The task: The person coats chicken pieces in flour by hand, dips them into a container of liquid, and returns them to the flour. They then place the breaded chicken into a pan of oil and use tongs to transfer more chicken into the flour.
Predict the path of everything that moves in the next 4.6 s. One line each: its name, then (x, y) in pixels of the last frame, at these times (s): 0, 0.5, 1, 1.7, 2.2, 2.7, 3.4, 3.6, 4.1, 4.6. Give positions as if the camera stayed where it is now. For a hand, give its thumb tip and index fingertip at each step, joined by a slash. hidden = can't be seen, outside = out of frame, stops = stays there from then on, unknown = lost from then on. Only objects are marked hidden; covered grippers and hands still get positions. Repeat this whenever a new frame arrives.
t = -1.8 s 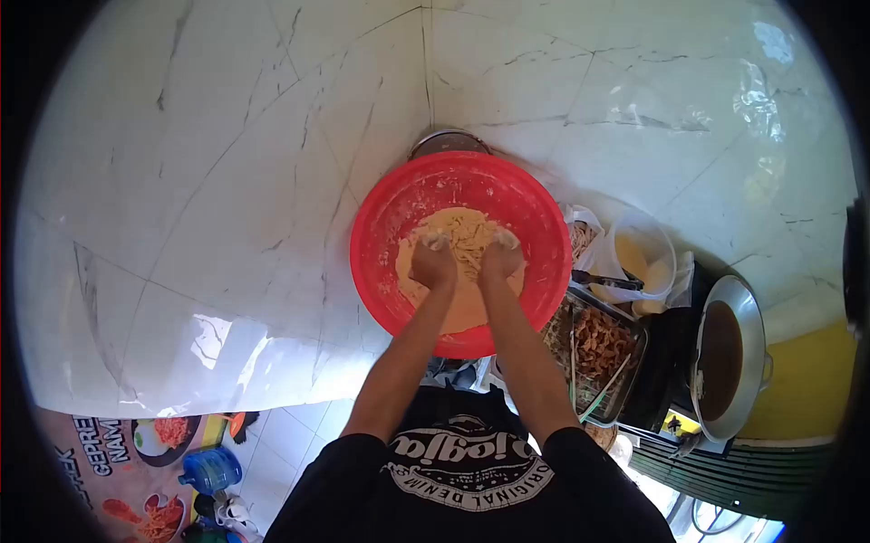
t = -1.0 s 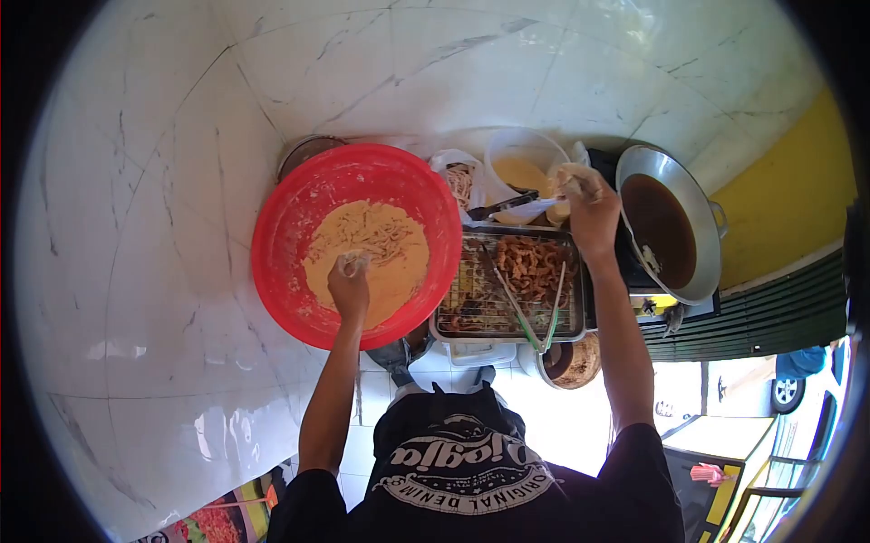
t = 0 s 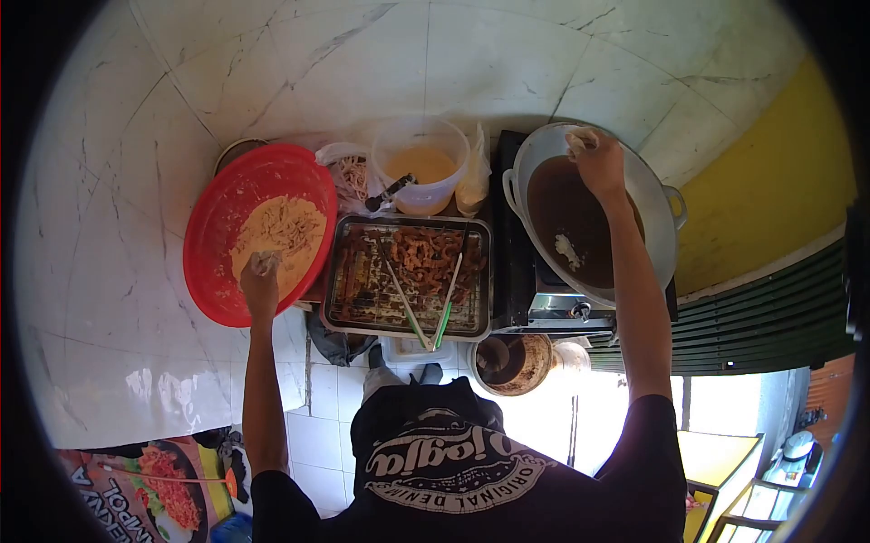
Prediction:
flour-coated chicken strips: (265, 262) (311, 235) (432, 180) (591, 189) hidden hidden hidden hidden hidden hidden
flour-coated chicken strips: hidden hidden hidden hidden hidden hidden hidden hidden (274, 205) (299, 206)
left hand: (274, 257)/(272, 256) (300, 219)/(302, 219) (317, 207)/(324, 209) (270, 245)/(275, 249) (270, 254)/(272, 254) (260, 230)/(256, 223) (257, 234)/(259, 227) (251, 235)/(253, 229) (243, 223)/(240, 216) (248, 226)/(247, 224)
right hand: (573, 139)/(571, 136) (331, 230)/(330, 214) (438, 188)/(435, 174) (593, 187)/(596, 183) (443, 71)/(447, 61) (278, 214)/(278, 208) (283, 220)/(280, 214) (287, 221)/(285, 214) (267, 210)/(270, 208) (295, 215)/(296, 204)

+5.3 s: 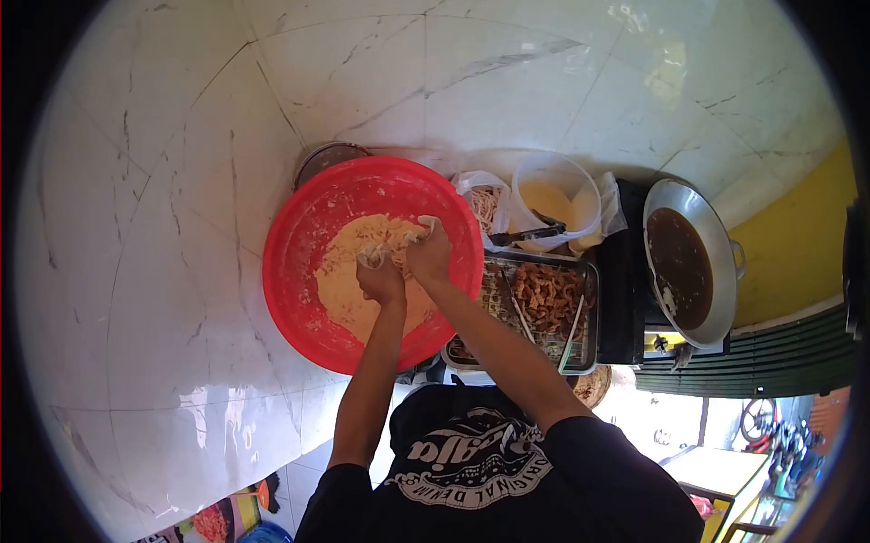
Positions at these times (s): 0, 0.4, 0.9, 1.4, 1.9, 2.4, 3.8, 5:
flour-coated chicken strips: (419, 233) (636, 202) (708, 254) hidden hidden hidden hidden hidden
flour-coated chicken strips: (374, 257) (370, 254) (386, 274) (398, 287) (395, 269) (404, 279) (667, 251) hidden
left hand: (387, 247)/(376, 247) (383, 250)/(376, 243) (396, 274)/(392, 269) (409, 283)/(401, 276) (408, 269)/(403, 259) (380, 271)/(374, 260) (417, 295)/(413, 290) (357, 258)/(348, 247)
right hand: (413, 236)/(422, 221) (646, 198)/(654, 182) (715, 247)/(719, 241) (711, 232)/(712, 228) (561, 203)/(555, 189) (408, 295)/(407, 283) (675, 249)/(672, 243) (384, 247)/(374, 239)

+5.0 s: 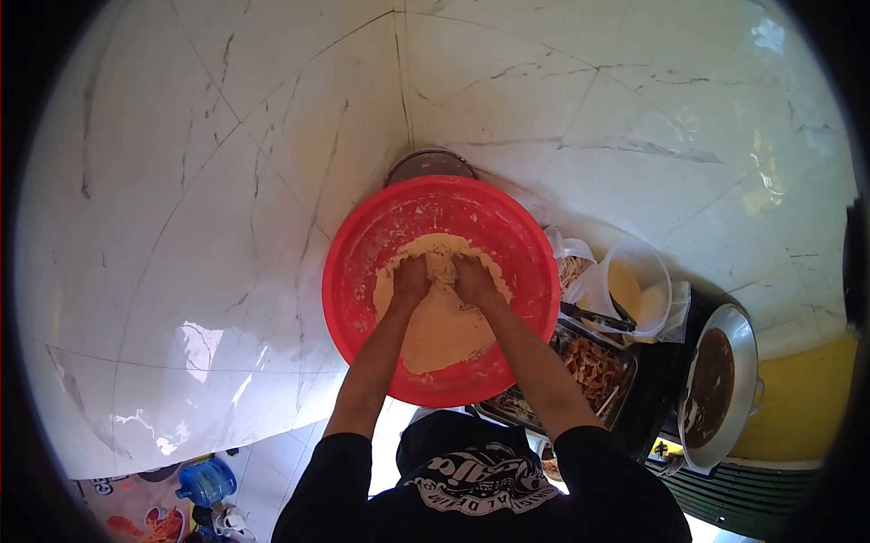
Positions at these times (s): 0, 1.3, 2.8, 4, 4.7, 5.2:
flour-coated chicken strips: hidden (458, 260) (747, 374) hidden hidden hidden
flour-coated chicken strips: hidden (421, 270) (486, 317) (522, 334) (519, 325) (694, 378)
left hand: (426, 274)/(421, 259) (434, 266)/(398, 274) (500, 324)/(491, 301) (504, 350)/(506, 320) (439, 315)/(434, 297) (449, 269)/(450, 263)
right hand: (459, 275)/(452, 263) (457, 256)/(457, 252) (751, 377)/(753, 366) (547, 343)/(544, 326) (526, 333)/(527, 319) (704, 383)/(708, 374)

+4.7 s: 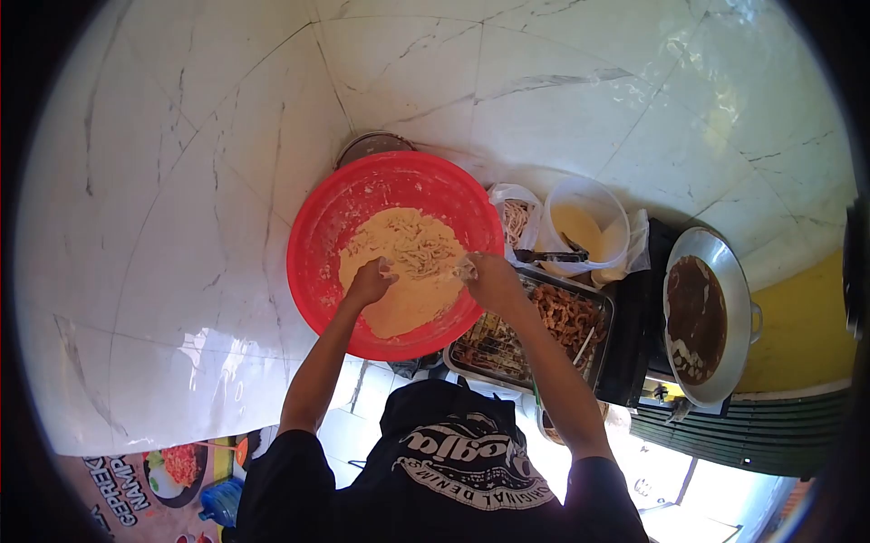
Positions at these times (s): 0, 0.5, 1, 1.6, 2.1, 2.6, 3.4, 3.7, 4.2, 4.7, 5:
flour-coated chicken strips: (462, 269) (651, 287) (723, 328) hidden hidden hidden hidden hidden hidden hidden hidden
flour-coated chicken strips: hidden hidden hidden hidden hidden (435, 250) (454, 224) (454, 218) (450, 245) (446, 251) (536, 255)
flour-coated chicken strips: hidden hidden hidden hidden hidden hidden (367, 205) (365, 219) (359, 249) (404, 261) (420, 264)
left hand: (396, 278)/(390, 264) (403, 238)/(404, 233) (405, 238)/(399, 231) (414, 254)/(413, 251) (420, 265)/(413, 234) (390, 254)/(380, 240) (377, 204)/(375, 194) (375, 215)/(376, 212) (367, 240)/(366, 244) (410, 253)/(404, 257) (427, 256)/(428, 257)
right hand: (471, 276)/(469, 262) (665, 290)/(668, 281) (730, 326)/(731, 323) (721, 249)/(724, 238) (434, 269)/(431, 256) (435, 252)/(438, 248) (443, 222)/(443, 217) (445, 214)/(450, 209) (434, 243)/(451, 239) (441, 251)/(446, 238) (540, 252)/(543, 240)

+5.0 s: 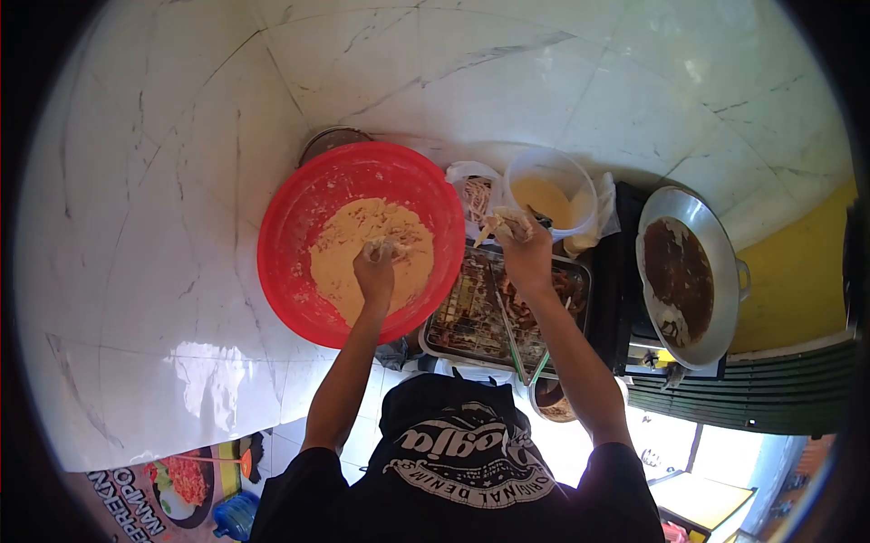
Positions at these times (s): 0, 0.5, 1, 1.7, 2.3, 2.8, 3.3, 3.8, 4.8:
flour-coated chicken strips: (492, 225) (677, 262) hidden hidden hidden hidden hidden hidden hidden
flour-coated chicken strips: (382, 250) (384, 252) (383, 262) (399, 261) (635, 248) (699, 290) hidden hidden hidden
left hand: (388, 241)/(390, 242) (397, 248)/(396, 248) (397, 258)/(397, 259) (375, 262)/(381, 254) (411, 271)/(414, 265) (415, 271)/(418, 265) (390, 271)/(393, 267) (355, 236)/(345, 224) (368, 210)/(374, 205)
right hand: (495, 222)/(498, 210) (678, 261)/(679, 255) (667, 229)/(665, 221) (417, 273)/(415, 259) (642, 250)/(642, 238) (695, 292)/(697, 288) (630, 188)/(633, 180) (397, 235)/(398, 230) (390, 209)/(387, 199)

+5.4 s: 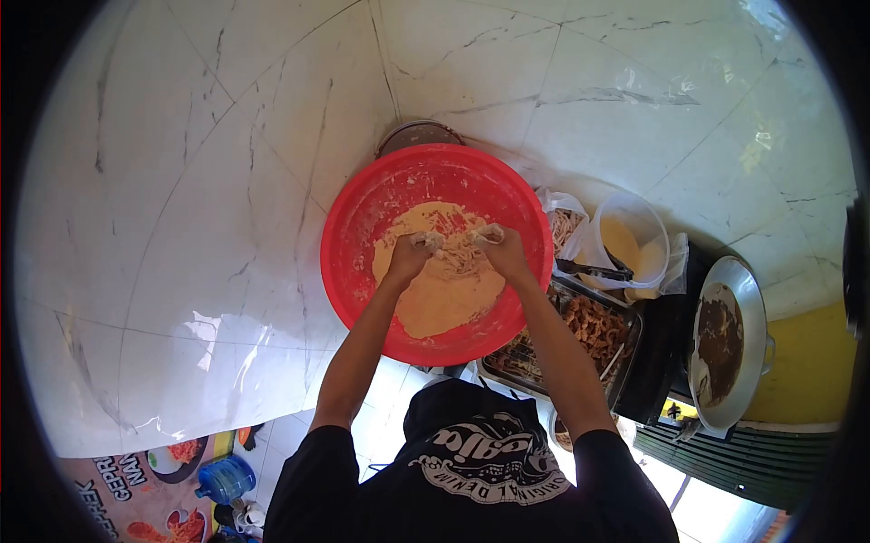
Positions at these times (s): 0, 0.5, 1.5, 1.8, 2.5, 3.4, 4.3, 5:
flour-coated chicken strips: (484, 236) (483, 253) (678, 317) (753, 335) hidden hidden hidden hidden
flour-coated chicken strips: hidden hidden hidden hidden hidden hidden (507, 243) (472, 269)
left hand: (439, 242)/(440, 238) (430, 245)/(418, 244) (441, 274)/(434, 269) (454, 288)/(449, 281) (477, 287)/(472, 273) (433, 279)/(434, 266) (436, 250)/(432, 247) (451, 263)/(455, 268)
right hand: (477, 237)/(477, 235) (466, 248)/(467, 247) (685, 317)/(680, 314) (755, 339)/(754, 333) (745, 288)/(750, 271) (507, 299)/(508, 299) (495, 241)/(493, 237) (482, 266)/(482, 251)

